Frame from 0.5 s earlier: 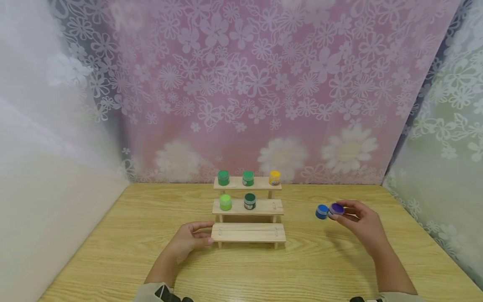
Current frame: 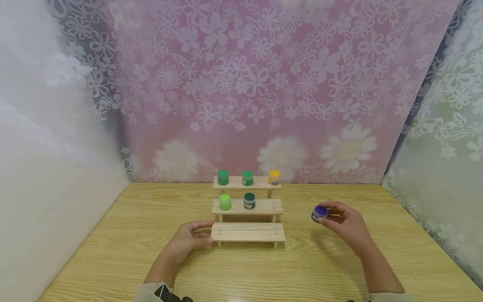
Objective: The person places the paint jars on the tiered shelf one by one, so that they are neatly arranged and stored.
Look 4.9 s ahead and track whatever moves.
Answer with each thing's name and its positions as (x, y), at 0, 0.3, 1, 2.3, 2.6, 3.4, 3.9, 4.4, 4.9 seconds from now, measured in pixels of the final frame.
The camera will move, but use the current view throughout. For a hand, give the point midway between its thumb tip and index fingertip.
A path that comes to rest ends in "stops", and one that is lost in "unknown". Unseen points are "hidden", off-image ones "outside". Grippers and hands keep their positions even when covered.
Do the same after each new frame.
purple paint jar: (319, 214) (312, 216) (300, 216) (280, 201) (277, 200) stops
right hand: (322, 212) (314, 214) (303, 214) (283, 200) (280, 199) (279, 200) (285, 198) (296, 199) (309, 200)

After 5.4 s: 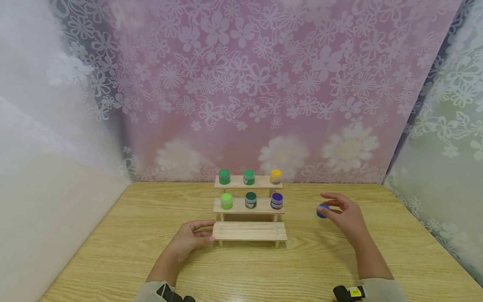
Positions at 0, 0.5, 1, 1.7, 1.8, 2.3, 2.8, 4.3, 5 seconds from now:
blue paint jar: (322, 211) (322, 211) (322, 211) (322, 211) (322, 211) (322, 210) (322, 210) (309, 210) (301, 209)
right hand: (323, 200) (331, 201) (331, 204) (326, 206) (325, 207) (325, 207) (325, 208) (314, 207) (306, 207)

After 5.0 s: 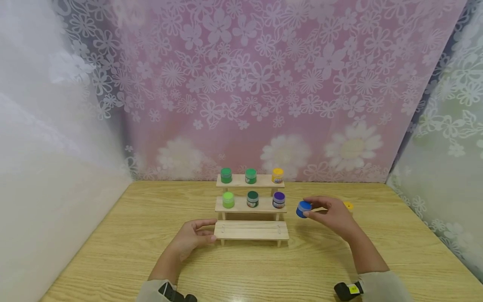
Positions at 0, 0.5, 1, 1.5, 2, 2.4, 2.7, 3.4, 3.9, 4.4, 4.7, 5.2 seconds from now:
blue paint jar: (303, 209) (297, 209) (287, 211) (276, 213) (265, 216) (257, 217) (253, 220) (242, 225) stops
right hand: (308, 206) (301, 206) (292, 208) (280, 211) (269, 213) (261, 215) (257, 217) (246, 223) (244, 226) (250, 224) (254, 223) (262, 221)

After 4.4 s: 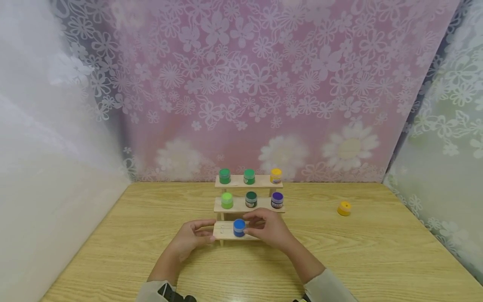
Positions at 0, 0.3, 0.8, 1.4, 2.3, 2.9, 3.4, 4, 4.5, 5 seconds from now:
right hand: (248, 224) (252, 223) (261, 221) (278, 216) (303, 206) (317, 203) (327, 202) (343, 200) (349, 203) (350, 204)

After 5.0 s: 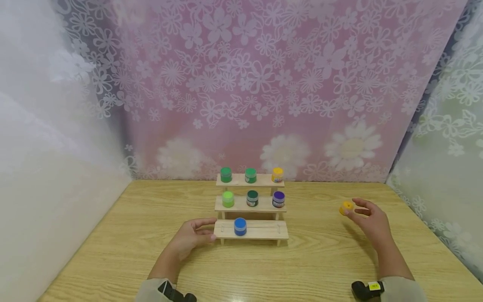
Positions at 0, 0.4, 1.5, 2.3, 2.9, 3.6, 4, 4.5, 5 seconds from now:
yellow paint jar: (346, 208) (347, 208) (343, 209) (333, 207) (323, 203) (316, 205) (310, 208) (296, 213) (283, 216)
right hand: (352, 204) (351, 205) (347, 206) (338, 203) (328, 201) (321, 203) (315, 205) (301, 211) (289, 214)

